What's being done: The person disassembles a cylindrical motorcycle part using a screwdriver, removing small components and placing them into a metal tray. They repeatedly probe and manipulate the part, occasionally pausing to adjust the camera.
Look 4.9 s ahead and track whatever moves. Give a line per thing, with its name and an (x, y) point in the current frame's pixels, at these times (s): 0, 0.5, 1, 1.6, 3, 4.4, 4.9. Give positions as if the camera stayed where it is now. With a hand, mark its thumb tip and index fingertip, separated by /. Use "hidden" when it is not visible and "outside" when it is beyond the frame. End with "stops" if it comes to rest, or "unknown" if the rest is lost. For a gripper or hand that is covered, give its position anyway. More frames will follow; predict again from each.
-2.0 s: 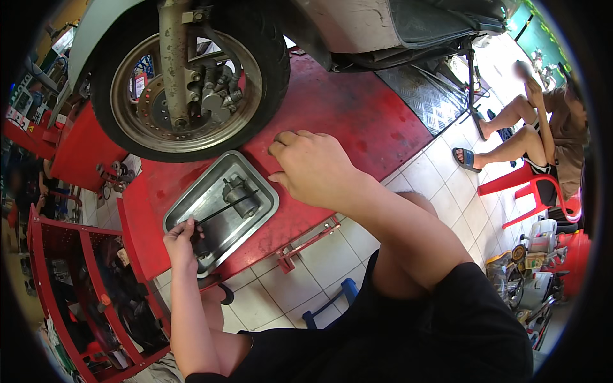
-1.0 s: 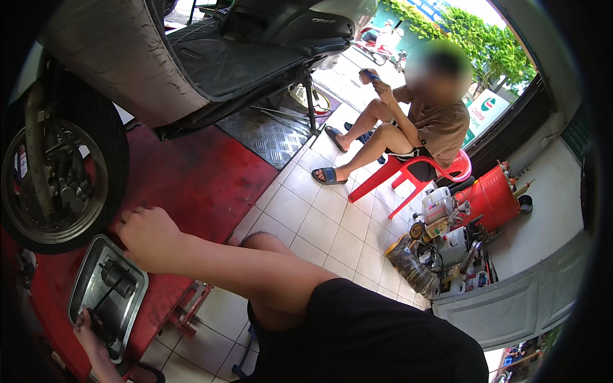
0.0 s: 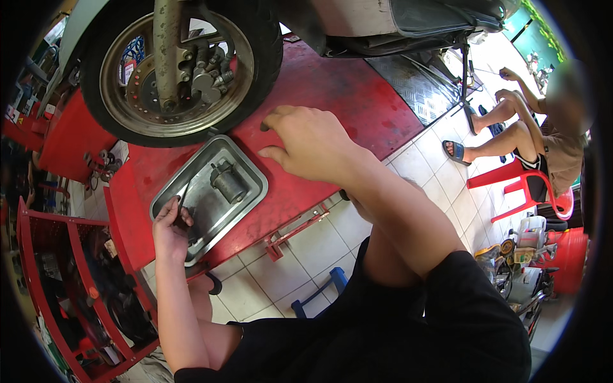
long black screwdriver shaft: (183, 198) (203, 191) (205, 197) (201, 201) (187, 210) (192, 193) (184, 201)
left hand: (173, 201)/(179, 196) (183, 206)/(187, 207) (179, 208)/(183, 214) (176, 204)/(183, 211) (172, 186)/(168, 198) (168, 183)/(169, 187) (168, 185)/(168, 191)

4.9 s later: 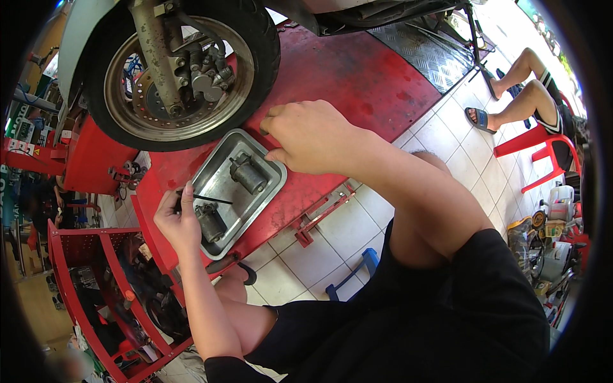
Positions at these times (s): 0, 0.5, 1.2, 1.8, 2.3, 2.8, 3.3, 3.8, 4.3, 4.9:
long black screwdriver shaft: (205, 198) (213, 193) (213, 192) (214, 188) (216, 192) (199, 198) (223, 187) (222, 190) (221, 193) (234, 190)
left hand: (188, 185)/(189, 192) (197, 182)/(198, 187) (195, 183)/(196, 187) (191, 180)/(194, 183) (185, 186)/(189, 183) (148, 207)/(157, 201) (193, 203)/(198, 200) stops
right hand: (275, 156)/(282, 136) (278, 157)/(282, 135) (279, 157)/(282, 135) (272, 157)/(275, 137) (272, 170)/(270, 144) (238, 204)/(237, 187) (209, 178)/(214, 169) stops

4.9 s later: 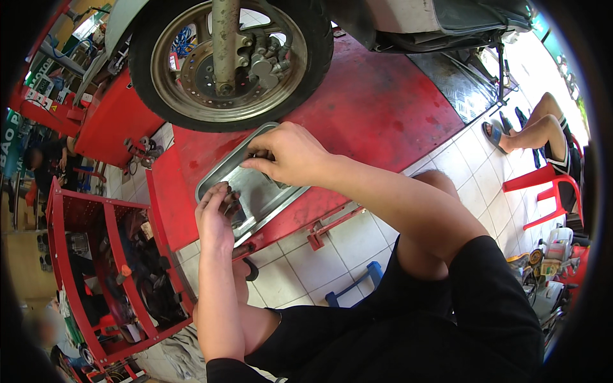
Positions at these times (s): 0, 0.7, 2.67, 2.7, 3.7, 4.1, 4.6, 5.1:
long black screwdriver shaft: (269, 178) (271, 175) (267, 163) (267, 163) (272, 161) (251, 162) (270, 145) (285, 138)
left hand: (221, 187)/(225, 183) (221, 186)/(224, 183) (221, 186)/(225, 182) (221, 186)/(225, 182) (224, 186)/(228, 181) (247, 193)/(250, 199) (255, 204)/(238, 190) (240, 201)/(206, 199)
right hand: (249, 165)/(255, 155) (252, 161)/(255, 151) (258, 151)/(263, 146) (259, 151)/(263, 146) (262, 145)/(268, 143) (262, 110)/(263, 116) (255, 153)/(257, 159) (285, 133)/(274, 127)

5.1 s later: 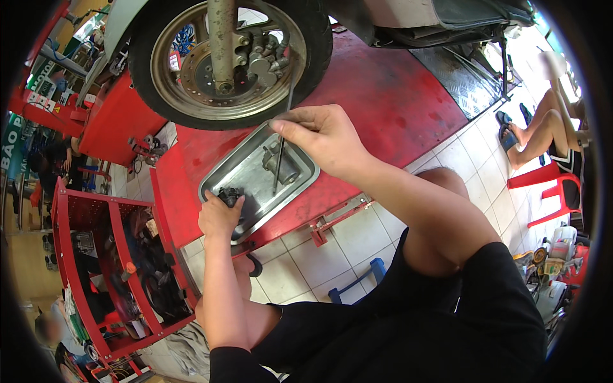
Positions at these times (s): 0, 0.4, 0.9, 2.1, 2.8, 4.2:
long black screwdriver shaft: (284, 136) (286, 127) (252, 143) (242, 206) (240, 202) (261, 216)
dark cylindrical starter motor: (230, 199) (228, 195) (239, 196) (216, 205) (217, 203) (235, 202)
left hand: (242, 198)/(209, 197) (240, 202)/(218, 185) (215, 187)/(236, 173) (191, 187)/(209, 183) (191, 186)/(204, 185) (204, 181)/(208, 179)
right hand: (283, 131)/(273, 125) (291, 143)/(288, 136) (275, 156)/(268, 168) (275, 213)/(288, 226) (272, 209)/(282, 212) (267, 223)/(283, 226)

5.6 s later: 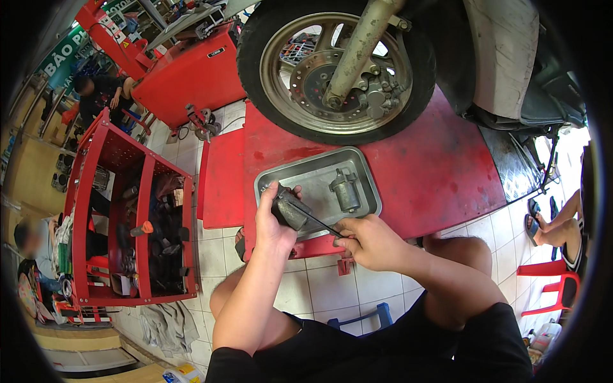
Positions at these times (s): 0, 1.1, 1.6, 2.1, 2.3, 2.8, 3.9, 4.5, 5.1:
long black screwdriver shaft: (314, 219) (334, 249) (324, 251) (303, 258) (303, 255) (300, 259) (311, 250) (311, 217) (306, 223)
dark cylindrical starter motor: (289, 209) (305, 215) (293, 218) (273, 226) (272, 226) (273, 226) (277, 226) (271, 221) (268, 216)
left hand: (270, 181)/(281, 186) (292, 185)/(301, 193) (284, 188)/(290, 196) (264, 197)/(273, 207) (260, 197)/(269, 206) (267, 197)/(272, 204) (271, 198)/(274, 205) (272, 196)/(270, 202) (276, 197)/(259, 193)
right hand: (342, 241)/(340, 232) (336, 269)/(333, 263) (326, 270)/(323, 257) (305, 272)/(304, 255) (297, 276)/(297, 260) (300, 269)/(294, 263) (310, 255)/(308, 258) (319, 225)/(314, 231) (316, 230)/(310, 236)

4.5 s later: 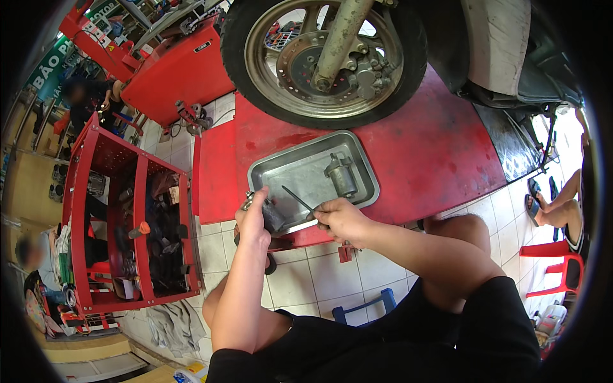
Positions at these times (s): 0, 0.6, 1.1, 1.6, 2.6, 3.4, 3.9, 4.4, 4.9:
long black screwdriver shaft: (306, 206) (302, 212) (304, 203) (321, 172) (325, 166) (329, 176) (328, 174) (306, 208) (309, 207)
dark cylindrical starter motor: (266, 213) (263, 207) (263, 208) (254, 209) (253, 213) (259, 211) (259, 210) (258, 212) (252, 211)
left hand: (265, 187)/(264, 193) (270, 188)/(253, 184) (267, 188)/(252, 185) (240, 180)/(244, 187) (236, 184)/(241, 190) (240, 185)/(246, 187) (239, 183)/(246, 192) (239, 183)/(245, 192) (232, 182)/(238, 190)
right hand: (316, 213)/(311, 220) (312, 219)/(307, 225) (315, 211)/(311, 218) (345, 186)/(340, 183) (341, 181)/(341, 180) (348, 191)/(348, 188) (346, 192)/(347, 190) (329, 221)/(328, 213) (331, 221)/(329, 213)

